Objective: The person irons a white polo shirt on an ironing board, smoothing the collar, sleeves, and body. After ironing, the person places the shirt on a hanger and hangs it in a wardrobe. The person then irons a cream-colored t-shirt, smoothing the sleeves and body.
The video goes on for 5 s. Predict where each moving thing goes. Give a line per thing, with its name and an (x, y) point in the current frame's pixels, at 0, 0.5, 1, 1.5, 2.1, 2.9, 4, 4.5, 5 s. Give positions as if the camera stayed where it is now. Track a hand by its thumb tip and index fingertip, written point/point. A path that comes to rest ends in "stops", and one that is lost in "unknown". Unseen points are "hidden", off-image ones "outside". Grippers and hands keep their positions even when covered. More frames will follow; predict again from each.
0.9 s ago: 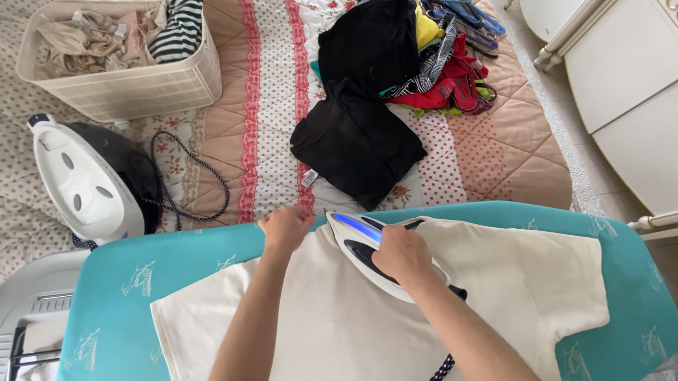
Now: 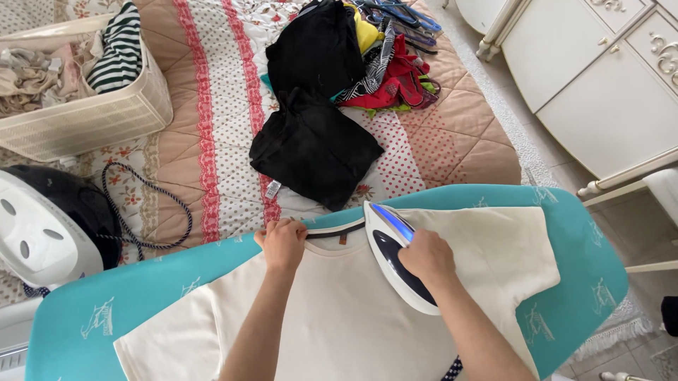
white and navy steam iron: (403, 257) (463, 307) (470, 280) (443, 285) (455, 282) (468, 326) outside outside (287, 373)
left hand: (303, 231)/(303, 231) (375, 211)/(362, 212) (383, 213)/(374, 216) (382, 210)/(373, 210) (366, 212)/(363, 212) (352, 288)/(342, 255) (233, 331)/(216, 302) (218, 379)/(200, 349) outside
right hand: (412, 252)/(416, 247) (462, 304)/(472, 306) (469, 262)/(474, 281) (434, 267)/(445, 284) (449, 264)/(457, 281) (471, 309)/(472, 321) outside outside (281, 357)/(298, 343)

